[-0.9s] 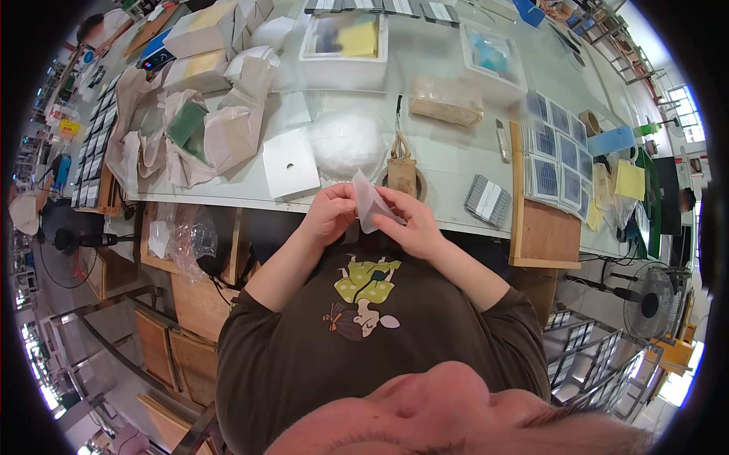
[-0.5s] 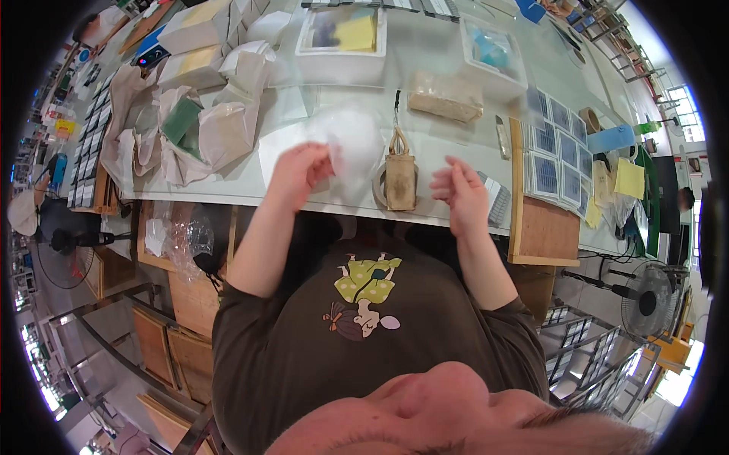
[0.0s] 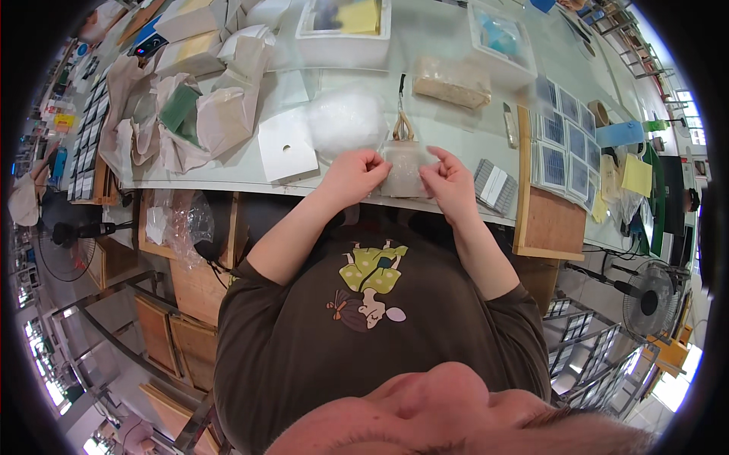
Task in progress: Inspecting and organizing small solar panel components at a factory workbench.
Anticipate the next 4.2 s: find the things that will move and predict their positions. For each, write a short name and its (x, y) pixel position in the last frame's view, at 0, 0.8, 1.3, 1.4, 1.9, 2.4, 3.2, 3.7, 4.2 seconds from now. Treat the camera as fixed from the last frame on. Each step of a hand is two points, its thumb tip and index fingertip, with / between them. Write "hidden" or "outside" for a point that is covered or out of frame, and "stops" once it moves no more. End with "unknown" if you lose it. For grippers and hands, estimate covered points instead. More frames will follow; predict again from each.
gray solar cell with white center strip: (494, 185) (494, 185) (494, 185) (494, 185) (495, 186) (492, 186) (404, 173) stops
left hand: (389, 165)/(383, 173) (386, 172)/(375, 174) (381, 201)/(380, 187) (378, 201)/(382, 191) stops
right hand: (422, 168)/(425, 152) (418, 175)/(433, 154) (487, 183)/(502, 165) (485, 188)/(500, 172) (493, 176)/(502, 170) (493, 179)/(501, 170) (408, 155)/(407, 148) (412, 153)/(411, 145) (436, 158)/(430, 150)

